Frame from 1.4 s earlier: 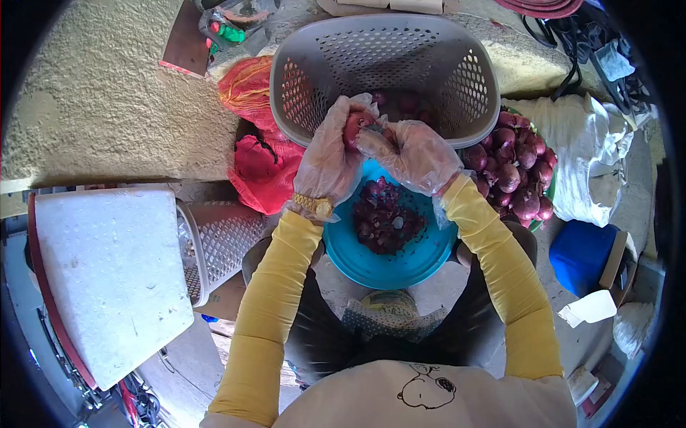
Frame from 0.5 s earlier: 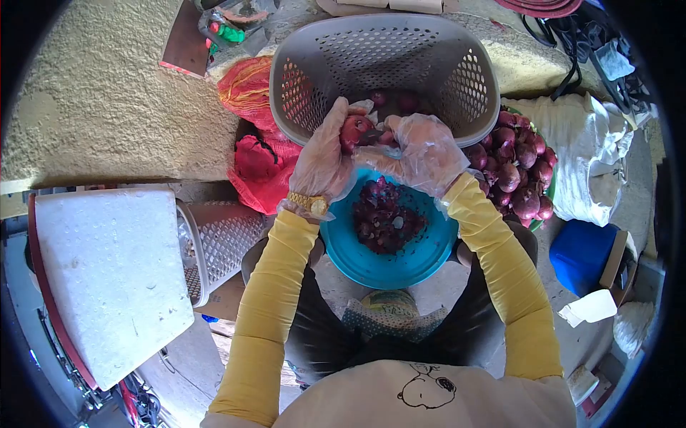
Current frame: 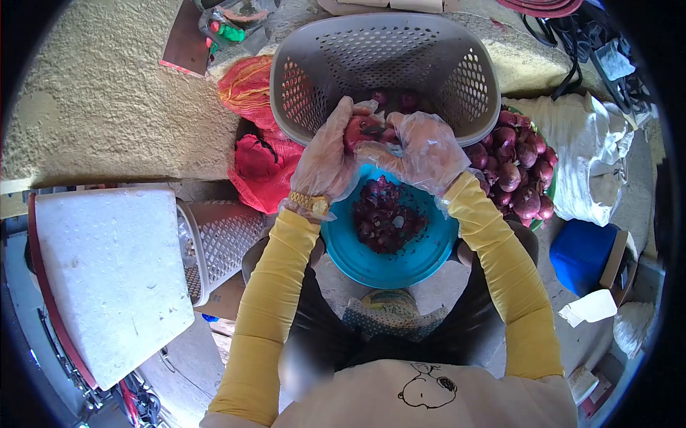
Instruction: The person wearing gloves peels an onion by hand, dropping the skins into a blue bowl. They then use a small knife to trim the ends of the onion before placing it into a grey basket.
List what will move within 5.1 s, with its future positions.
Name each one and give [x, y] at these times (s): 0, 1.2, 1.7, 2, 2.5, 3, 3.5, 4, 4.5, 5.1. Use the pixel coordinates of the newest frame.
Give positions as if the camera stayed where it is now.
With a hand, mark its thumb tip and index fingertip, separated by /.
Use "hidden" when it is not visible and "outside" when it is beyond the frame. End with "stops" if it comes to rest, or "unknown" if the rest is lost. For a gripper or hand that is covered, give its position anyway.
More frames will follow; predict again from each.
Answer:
red onion: [360, 132] [363, 128] [360, 132] [360, 135] [354, 130] [346, 125] [358, 130] [361, 140] [362, 135] [350, 132]
small knife with pink handle: [376, 131] [382, 125] [382, 126] [383, 127] [375, 163] [378, 150] [382, 135] [381, 136] [384, 129] [377, 178]
left hand: [339, 102]/[371, 110] [345, 100]/[375, 107] [348, 103]/[376, 110] [349, 104]/[376, 111] [338, 100]/[364, 109] [319, 95]/[353, 102] [344, 100]/[375, 109] [359, 114]/[375, 115] [351, 104]/[379, 114] [330, 98]/[361, 108]
right hand: [364, 159]/[379, 123] [368, 153]/[394, 134] [365, 147]/[379, 138] [367, 145]/[379, 142] [360, 182]/[389, 165] [361, 190]/[376, 153] [366, 172]/[394, 137] [363, 168]/[387, 136] [370, 152]/[385, 135] [363, 201]/[390, 179]

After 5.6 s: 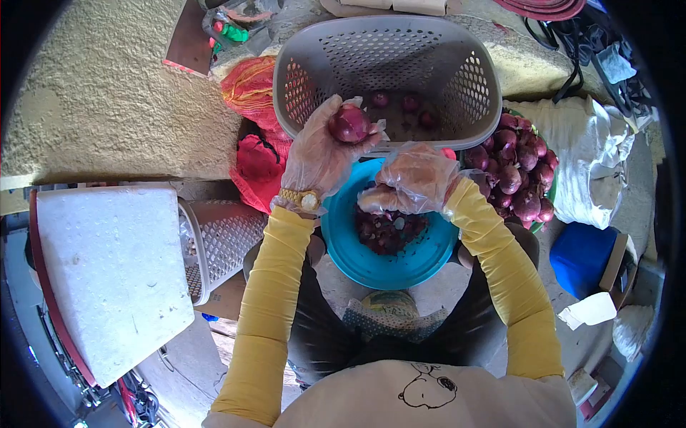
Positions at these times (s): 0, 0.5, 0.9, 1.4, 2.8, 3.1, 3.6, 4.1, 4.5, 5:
red onion: [349, 124] [352, 130] [362, 146] [363, 146] [364, 145] [366, 144] [365, 140] [363, 130] [354, 128] [362, 129]
small knife with pink handle: [379, 184] [383, 142] [389, 144] [388, 142] [387, 140] [387, 140] [385, 140] [390, 135] [388, 130] [391, 123]
left hand: [327, 99]/[355, 103] [324, 90]/[367, 109] [348, 101]/[379, 129] [367, 113]/[383, 137] [364, 111]/[380, 131] [362, 112]/[378, 127] [362, 112]/[380, 123] [352, 108]/[377, 116] [341, 102]/[365, 99] [342, 100]/[372, 104]
right hand: [369, 213]/[394, 186] [372, 179]/[392, 139] [381, 177]/[396, 138] [378, 172]/[393, 132] [379, 176]/[401, 139] [374, 175]/[399, 137] [373, 172]/[391, 132] [382, 157]/[403, 126] [369, 154]/[398, 131] [373, 151]/[402, 127]

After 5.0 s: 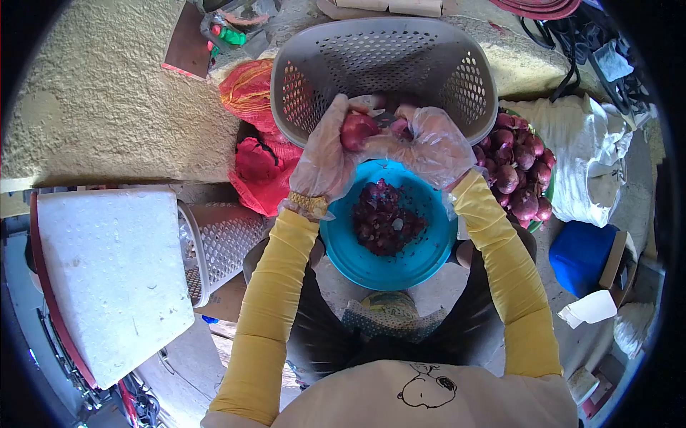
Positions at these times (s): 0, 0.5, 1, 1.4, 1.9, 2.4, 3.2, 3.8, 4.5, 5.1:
small knife with pink handle: [387, 124] [383, 127] [384, 126] [383, 127] [379, 138] [384, 128] [386, 133] [384, 127] [386, 131] [382, 152]
left hand: [338, 102]/[368, 106] [343, 102]/[373, 113] [348, 104]/[368, 99] [345, 102]/[369, 102] [339, 102]/[364, 102] [350, 103]/[372, 105] [352, 104]/[372, 102] [352, 102]/[369, 100] [352, 103]/[372, 104] [354, 109]/[368, 105]
right hand: [369, 152]/[398, 128] [363, 159]/[391, 134] [364, 150]/[389, 141] [365, 143]/[383, 143] [359, 161]/[383, 150] [363, 154]/[388, 132] [363, 153]/[387, 149] [370, 151]/[397, 135] [368, 143]/[390, 148] [369, 169]/[386, 155]

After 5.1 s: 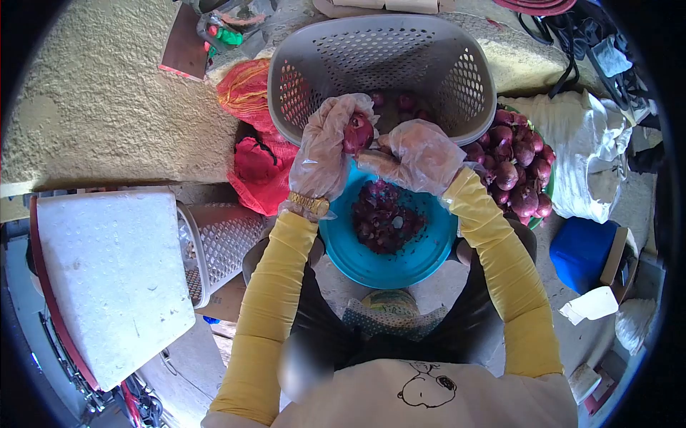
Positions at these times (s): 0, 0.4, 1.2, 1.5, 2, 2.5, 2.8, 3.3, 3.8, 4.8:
red onion: [358, 133] [356, 139] [359, 143] [353, 144] [342, 135] [354, 138] [358, 138] [345, 130] [350, 137] [354, 140]
small knife with pink handle: [379, 150] [379, 137] [377, 154] [375, 177] [372, 185] [372, 137] [372, 142] [378, 189] [372, 146] [374, 141]
left hand: [351, 107]/[364, 103] [343, 104]/[365, 111] [353, 110]/[371, 129] [342, 106]/[363, 120] [320, 100]/[348, 110] [344, 108]/[364, 119] [348, 111]/[369, 120] [323, 100]/[350, 106] [331, 100]/[363, 116] [342, 102]/[373, 119]
right hand: [366, 167]/[384, 153] [369, 176]/[391, 135] [363, 174]/[391, 150] [360, 200]/[385, 174] [362, 218]/[388, 190] [360, 174]/[386, 144] [360, 168]/[384, 145] [364, 221]/[383, 190] [359, 188]/[385, 152] [359, 170]/[367, 134]

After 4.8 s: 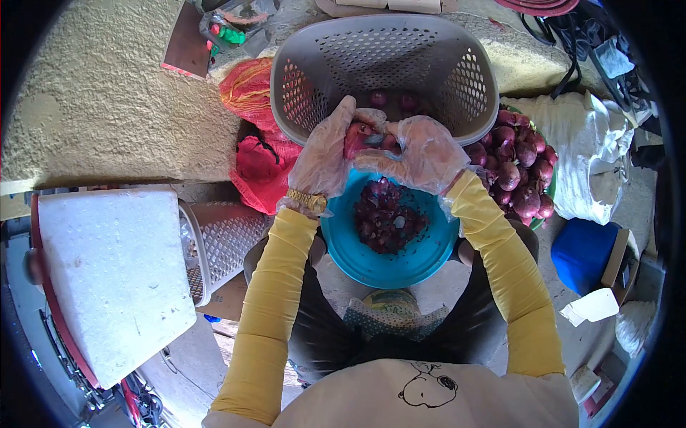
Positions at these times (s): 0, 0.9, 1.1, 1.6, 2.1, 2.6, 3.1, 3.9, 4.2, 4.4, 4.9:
small knife with pink handle: [377, 140] [379, 136] [379, 136] [383, 134] [383, 154] [380, 135] [381, 147] [376, 172] [381, 136] stops
left hand: [345, 101]/[376, 119] [346, 101]/[377, 119] [343, 97]/[376, 121] [345, 102]/[375, 119] [341, 100]/[371, 116] [339, 99]/[371, 118] [342, 101]/[373, 115] [317, 95]/[355, 110] [332, 97]/[367, 115] [336, 103]/[369, 122] [338, 98]/[374, 119]
right hand: [361, 170]/[370, 134] [367, 168]/[383, 138] [366, 166]/[379, 136] [368, 151]/[367, 118] [368, 173]/[388, 153] [369, 172]/[398, 133] [367, 166]/[391, 141] [363, 205]/[386, 175] [371, 164]/[397, 131] [371, 172]/[395, 138] [369, 159]/[387, 132]

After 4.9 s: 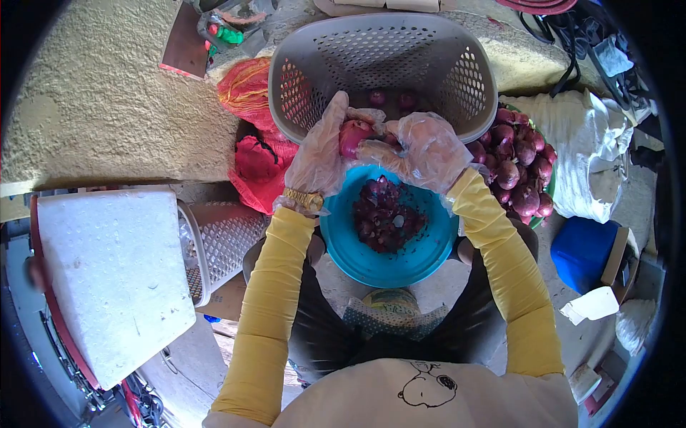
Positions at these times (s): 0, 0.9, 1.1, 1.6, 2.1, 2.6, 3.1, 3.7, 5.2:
small knife with pink handle: [379, 137] [374, 178] [371, 158] [383, 124] [379, 123] [389, 121] [384, 143] [383, 124] [374, 183]
left hand: [335, 97]/[371, 117] [324, 99]/[360, 113] [331, 103]/[357, 106] [339, 105]/[366, 109] [339, 106]/[364, 100] [342, 104]/[371, 102] [341, 102]/[367, 101] [337, 98]/[371, 106] [324, 100]/[355, 103]
right hand: [366, 158]/[385, 131] [370, 208]/[396, 176] [366, 186]/[387, 156] [370, 150]/[395, 135] [364, 147]/[386, 131] [369, 131]/[385, 140] [367, 158]/[387, 146] [366, 163]/[393, 120] [362, 211]/[388, 188]

